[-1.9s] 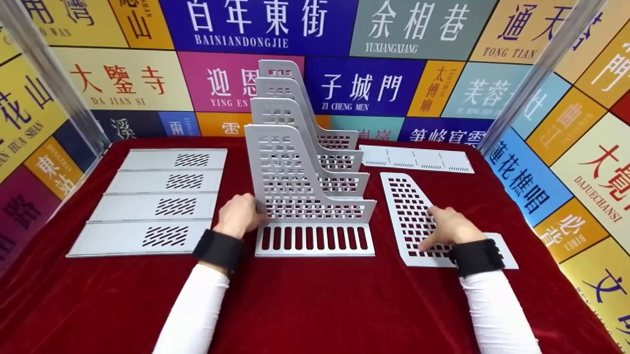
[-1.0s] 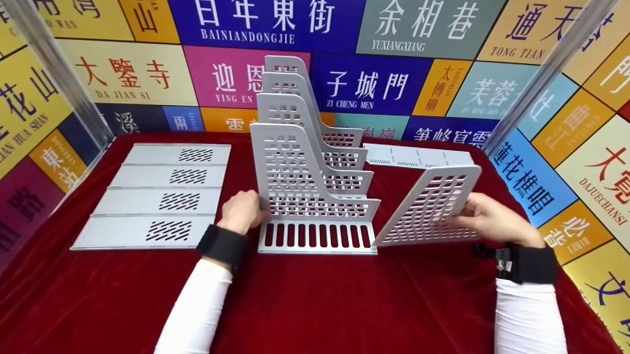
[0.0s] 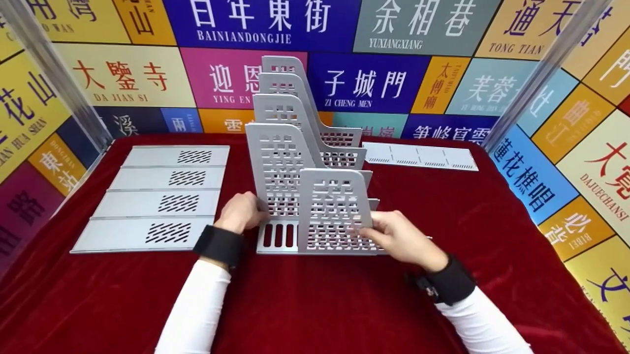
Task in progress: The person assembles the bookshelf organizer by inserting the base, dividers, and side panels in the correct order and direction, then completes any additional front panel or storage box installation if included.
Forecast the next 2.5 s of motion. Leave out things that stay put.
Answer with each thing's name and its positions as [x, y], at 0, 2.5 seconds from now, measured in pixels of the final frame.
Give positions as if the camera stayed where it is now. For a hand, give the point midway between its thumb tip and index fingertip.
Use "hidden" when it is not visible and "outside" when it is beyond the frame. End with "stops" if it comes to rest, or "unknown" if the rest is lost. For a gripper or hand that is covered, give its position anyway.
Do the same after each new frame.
gray file organizer frame with dividers: [303, 162] [326, 157]
left hand: [275, 211] [288, 199]

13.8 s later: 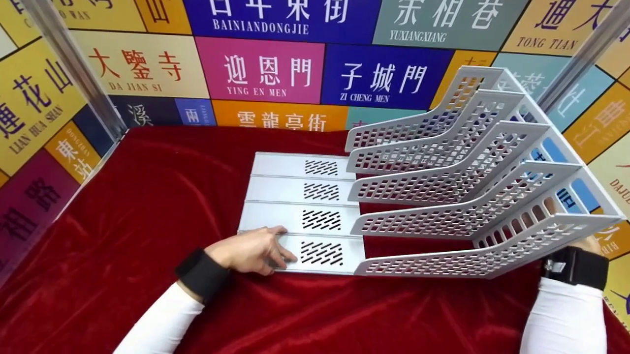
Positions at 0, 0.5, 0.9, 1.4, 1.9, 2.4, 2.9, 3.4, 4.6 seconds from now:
gray perforated side panel: hidden [494, 261] [494, 261] [495, 255] [494, 256] [492, 254] [490, 255] [488, 255] [492, 249]
left hand: [285, 266] [284, 266] [307, 260] [323, 260] [320, 264] [327, 256] [328, 254] [326, 254] [322, 245]

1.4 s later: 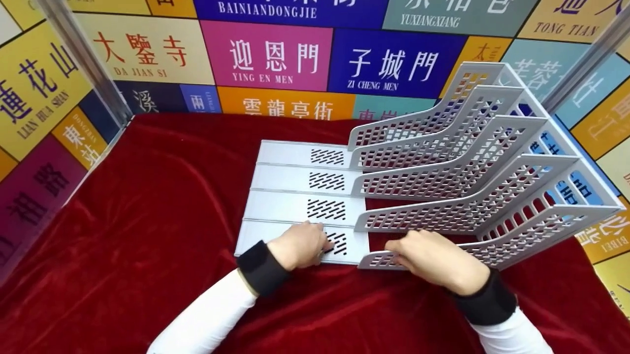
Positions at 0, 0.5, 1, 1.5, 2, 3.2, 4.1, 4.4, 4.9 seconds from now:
left hand: [328, 249] [324, 253] [331, 245] [332, 243] [330, 243] [326, 234] stops
right hand: [401, 254] [399, 250] [400, 249] [397, 250] [393, 245] [385, 242] [383, 194] stops

